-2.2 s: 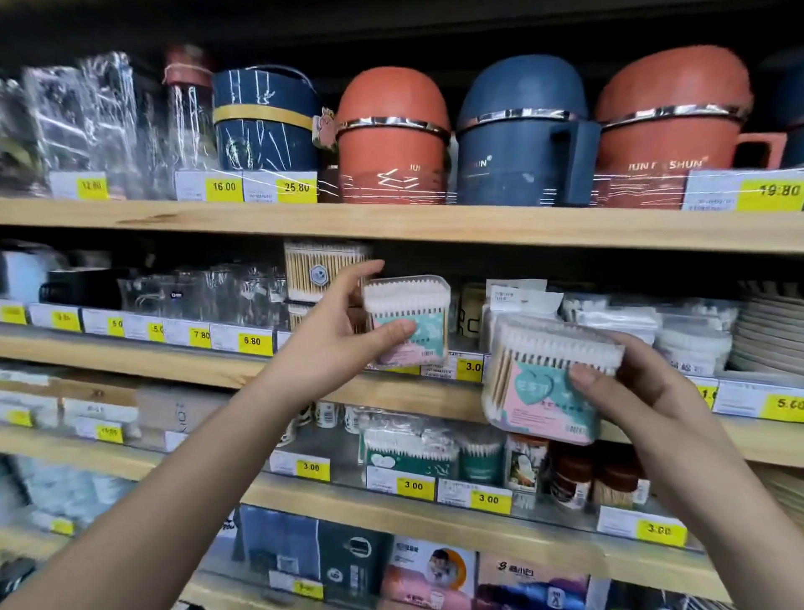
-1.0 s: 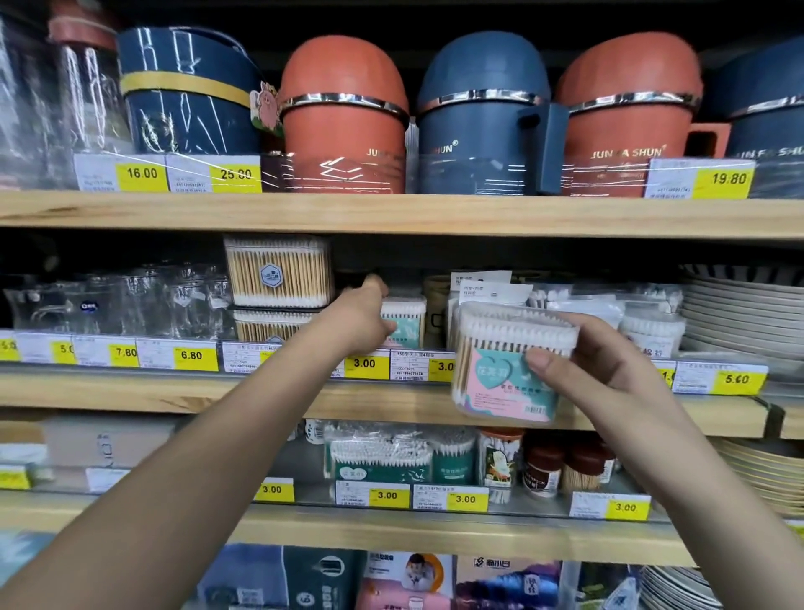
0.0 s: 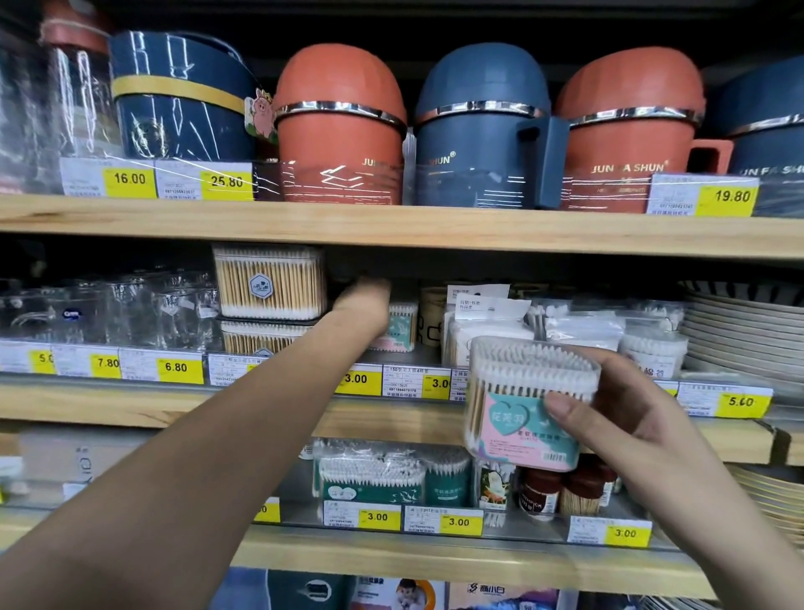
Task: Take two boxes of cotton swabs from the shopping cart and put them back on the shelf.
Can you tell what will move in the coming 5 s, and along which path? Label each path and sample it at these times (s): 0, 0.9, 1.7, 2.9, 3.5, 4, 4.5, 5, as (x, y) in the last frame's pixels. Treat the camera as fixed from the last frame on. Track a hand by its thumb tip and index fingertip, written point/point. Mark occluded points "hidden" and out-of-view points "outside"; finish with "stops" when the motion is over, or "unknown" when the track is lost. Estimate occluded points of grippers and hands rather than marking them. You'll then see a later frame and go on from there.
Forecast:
cotton swab box with teal and pink label: (530, 402) (530, 425) (523, 398) (379, 308) (384, 332) (383, 331) (381, 331) (364, 335)
left hand: (376, 320)/(380, 300) (363, 311)/(371, 299) (391, 310)/(383, 286) (206, 399)/(223, 364) (171, 402)/(203, 361) (151, 419)/(191, 362) (143, 427)/(199, 366) (276, 375)/(293, 322)
right hand: (564, 423)/(541, 365) (561, 439)/(545, 383) (556, 407)/(540, 362) (378, 296)/(405, 306) (403, 324)/(419, 336) (392, 329)/(411, 338) (393, 326)/(402, 324) (391, 350)/(392, 301)

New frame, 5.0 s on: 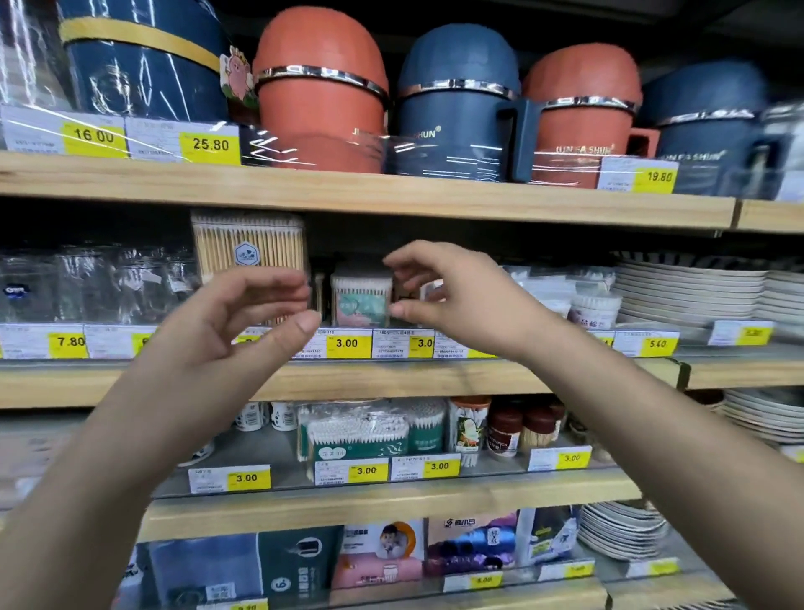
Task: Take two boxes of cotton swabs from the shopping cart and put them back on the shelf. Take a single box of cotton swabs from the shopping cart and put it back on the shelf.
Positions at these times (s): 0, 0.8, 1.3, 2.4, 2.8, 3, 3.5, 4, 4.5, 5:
left hand: (311, 328)/(311, 283) outside unknown

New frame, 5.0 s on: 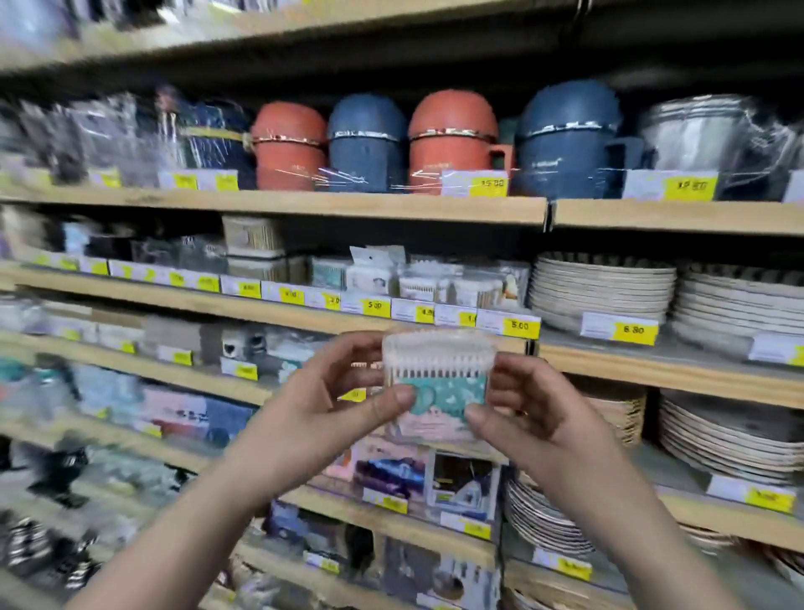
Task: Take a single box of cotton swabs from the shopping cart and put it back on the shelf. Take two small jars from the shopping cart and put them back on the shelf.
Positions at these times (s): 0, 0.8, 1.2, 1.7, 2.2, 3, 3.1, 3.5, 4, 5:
cotton swab box with teal and pink label: (438, 384) (300, 264) (311, 260) (315, 267) stops
left hand: (407, 398)/(397, 352) (277, 260)/(276, 245) (293, 260)/(289, 239) (297, 268)/(300, 254) (296, 273)/(303, 255) (269, 250)/(274, 224) (260, 246)/(267, 218) (286, 296)/(305, 261) (397, 576)/(459, 511) outside
right hand: (470, 416)/(475, 366) (298, 270)/(314, 253) (307, 259)/(324, 260) (317, 282)/(313, 273) (326, 278)/(328, 271) (310, 252)/(324, 235) (317, 256)/(331, 237) (343, 332)/(379, 305) outside outside

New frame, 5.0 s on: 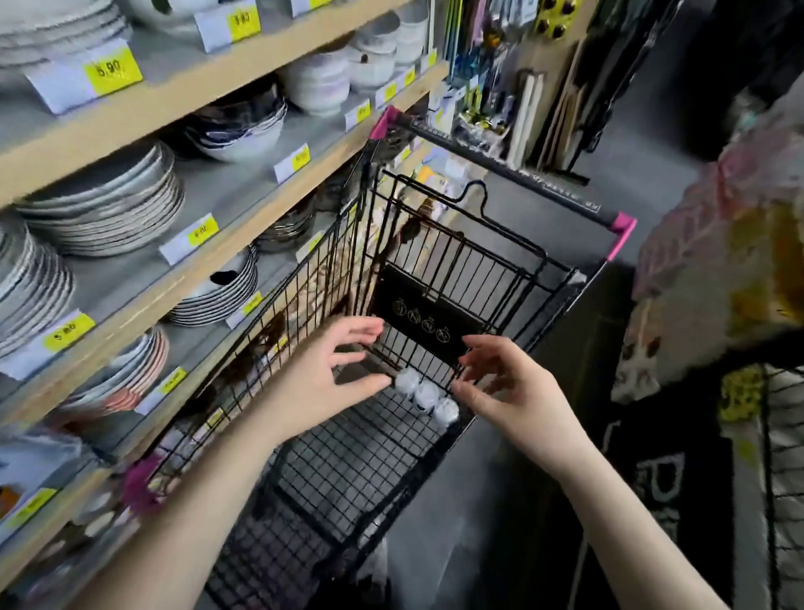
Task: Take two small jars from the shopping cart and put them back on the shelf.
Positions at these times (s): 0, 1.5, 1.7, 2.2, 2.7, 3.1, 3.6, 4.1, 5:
small white jar with dark heart: (407, 381) (391, 376) (371, 366) (254, 239) hidden hidden hidden hidden hidden
small white jar with dark heart: (427, 395) (417, 395) (409, 382) (344, 227) outside hidden hidden hidden hidden
left hand: (392, 382)/(385, 320) (399, 390)/(390, 368) (382, 379)/(369, 355) (278, 268)/(245, 223) unknown
right hand: (452, 386)/(461, 340) (428, 403)/(423, 386) (410, 390)/(416, 371) (347, 249)/(339, 210) outside unknown

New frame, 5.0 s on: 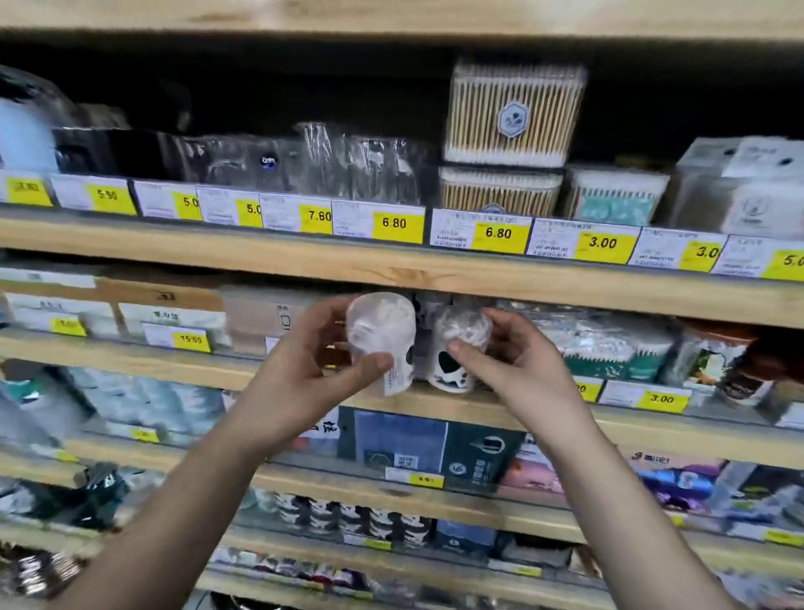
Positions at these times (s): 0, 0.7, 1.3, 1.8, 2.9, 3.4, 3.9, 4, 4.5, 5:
small white jar with dark heart: (382, 340) (328, 339) (328, 343) (420, 350) hidden hidden hidden hidden (431, 327) (399, 323)
small white jar with dark heart: (459, 347) (430, 322) (426, 322) hidden (468, 325) (468, 325) (468, 325) (468, 325) (468, 325) hidden
left hand: (385, 361)/(370, 314) (334, 359)/(324, 312) (340, 359)/(328, 312) (430, 369)/(419, 322) (481, 336)/(458, 293) (468, 333)/(451, 304) (468, 329)/(454, 296) (467, 329)/(454, 294) (462, 344)/(446, 304) (560, 383)/(559, 323)
right hand: (449, 348)/(472, 315) (413, 318)/(436, 310) (414, 318)/(439, 310) (505, 365)/(509, 341) (595, 449)/(598, 427) (574, 450)/(574, 432) (567, 449)/(565, 430) (567, 442)/(565, 424) (562, 417)/(559, 396) (736, 448)/(727, 408)

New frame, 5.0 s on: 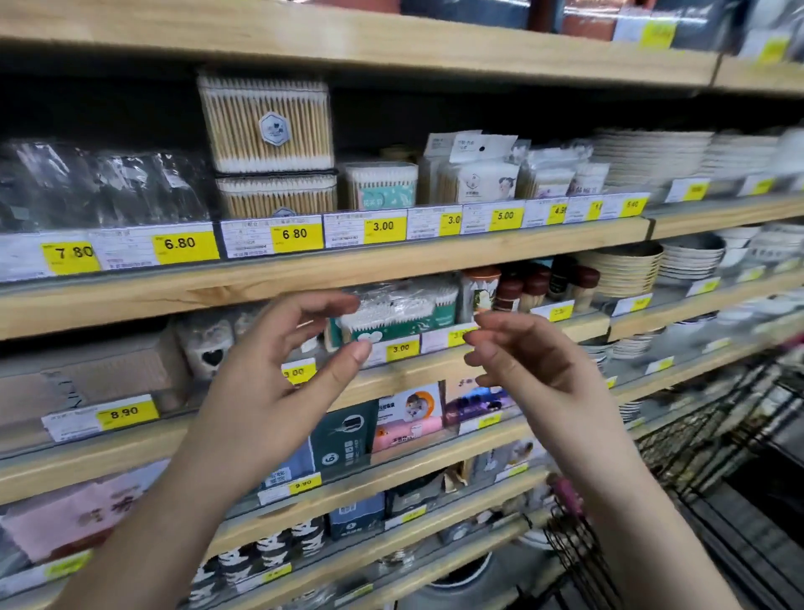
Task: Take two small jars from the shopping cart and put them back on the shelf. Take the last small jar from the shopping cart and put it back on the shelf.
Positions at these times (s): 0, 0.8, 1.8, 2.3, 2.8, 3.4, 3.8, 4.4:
left hand: (365, 349)/(356, 302) outside outside outside outside outside outside outside
right hand: (488, 352)/(481, 328) outside outside outside outside outside outside outside

